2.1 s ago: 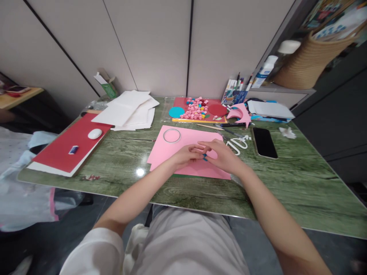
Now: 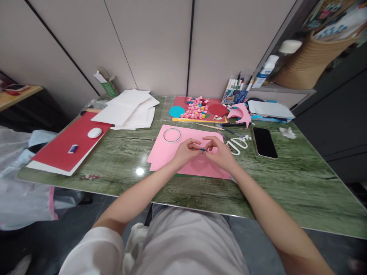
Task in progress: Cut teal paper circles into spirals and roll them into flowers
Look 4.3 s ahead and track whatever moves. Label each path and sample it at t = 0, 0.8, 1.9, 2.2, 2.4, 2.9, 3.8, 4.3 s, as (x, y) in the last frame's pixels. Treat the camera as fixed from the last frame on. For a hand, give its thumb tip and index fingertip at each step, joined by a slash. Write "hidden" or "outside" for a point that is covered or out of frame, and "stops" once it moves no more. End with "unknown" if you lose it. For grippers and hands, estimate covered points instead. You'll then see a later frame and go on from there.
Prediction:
teal rolled paper flower: (203, 150) (203, 156) (205, 160) (206, 158) (206, 157) (205, 158) (205, 156) (205, 161)
left hand: (204, 152)/(201, 144) (203, 156)/(205, 147) (204, 160)/(206, 153) (204, 157)/(205, 150) (204, 155)/(205, 149) (205, 157)/(206, 150) (205, 157)/(205, 149) (204, 161)/(209, 153)
right hand: (207, 153)/(203, 139) (205, 157)/(199, 145) (207, 161)/(200, 142) (207, 156)/(201, 140) (208, 155)/(201, 139) (209, 157)/(201, 140) (208, 156)/(199, 142) (209, 160)/(198, 149)

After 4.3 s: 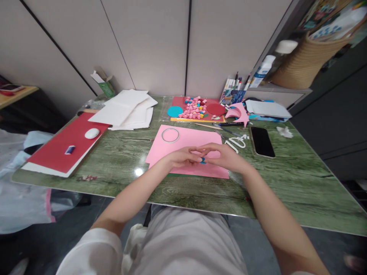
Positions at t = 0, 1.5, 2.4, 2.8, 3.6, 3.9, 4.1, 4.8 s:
teal rolled paper flower: (203, 160) (205, 154) stops
left hand: (202, 161)/(207, 153) (203, 158)/(204, 144) (203, 157)/(203, 144) (203, 158)/(203, 145) (203, 158)/(204, 145) (203, 158)/(204, 145) (203, 158)/(204, 145) (200, 154)/(202, 142)
right hand: (207, 160)/(197, 149) (209, 156)/(206, 144) (209, 154)/(206, 150) stops

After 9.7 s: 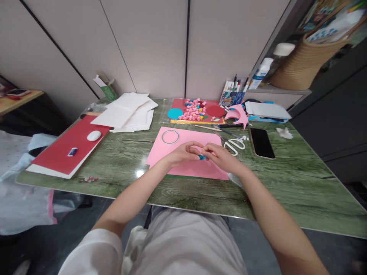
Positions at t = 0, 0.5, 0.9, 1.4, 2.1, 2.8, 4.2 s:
right hand: (204, 153)/(204, 157) (205, 153)/(204, 157) (220, 138)/(220, 141) (207, 158)/(204, 156) (208, 154)/(206, 156) (244, 129)/(243, 129) (207, 153)/(204, 153)

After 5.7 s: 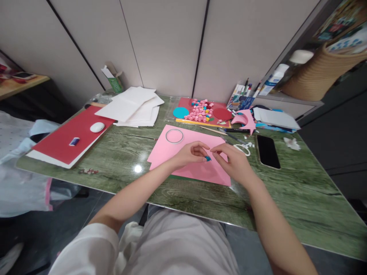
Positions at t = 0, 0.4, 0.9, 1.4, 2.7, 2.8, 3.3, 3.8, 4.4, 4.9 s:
left hand: (208, 162)/(209, 150) (206, 158)/(208, 143) (207, 158)/(208, 141) (206, 158)/(208, 145) (209, 157)/(207, 144) (209, 157)/(207, 144) (208, 153)/(205, 146) (208, 153)/(204, 147) (206, 154)/(206, 149) (210, 158)/(211, 152)
right hand: (216, 154)/(211, 152) (210, 160)/(209, 156) (213, 157)/(211, 155) (213, 158)/(212, 155) (213, 156)/(213, 154) (213, 156)/(212, 154) (213, 155)/(211, 155) (212, 156)/(212, 154) (210, 155)/(212, 150) (209, 160)/(209, 162)

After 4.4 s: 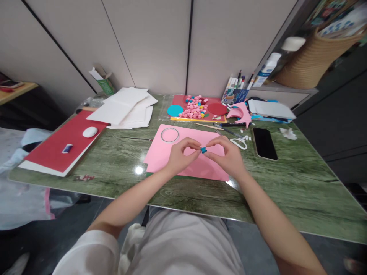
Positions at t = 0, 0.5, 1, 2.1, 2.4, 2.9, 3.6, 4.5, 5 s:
teal rolled paper flower: (204, 150) (204, 153) (203, 152) (196, 143) (195, 143) (195, 145) (195, 144) (200, 148) (200, 148)
thin wooden stick: (210, 126) (210, 126) (210, 126) (210, 126) (210, 126) (210, 126) (207, 126) (217, 145) (218, 146)
left hand: (200, 151)/(200, 146) (205, 155)/(206, 149) (201, 156)/(204, 149) (196, 144)/(195, 142) (195, 145)/(195, 141) (196, 147)/(198, 143) (196, 144)/(194, 140) (200, 149)/(201, 145) (200, 149)/(201, 145)
right hand: (205, 152)/(207, 147) (205, 157)/(205, 160) (204, 156)/(204, 158) unknown

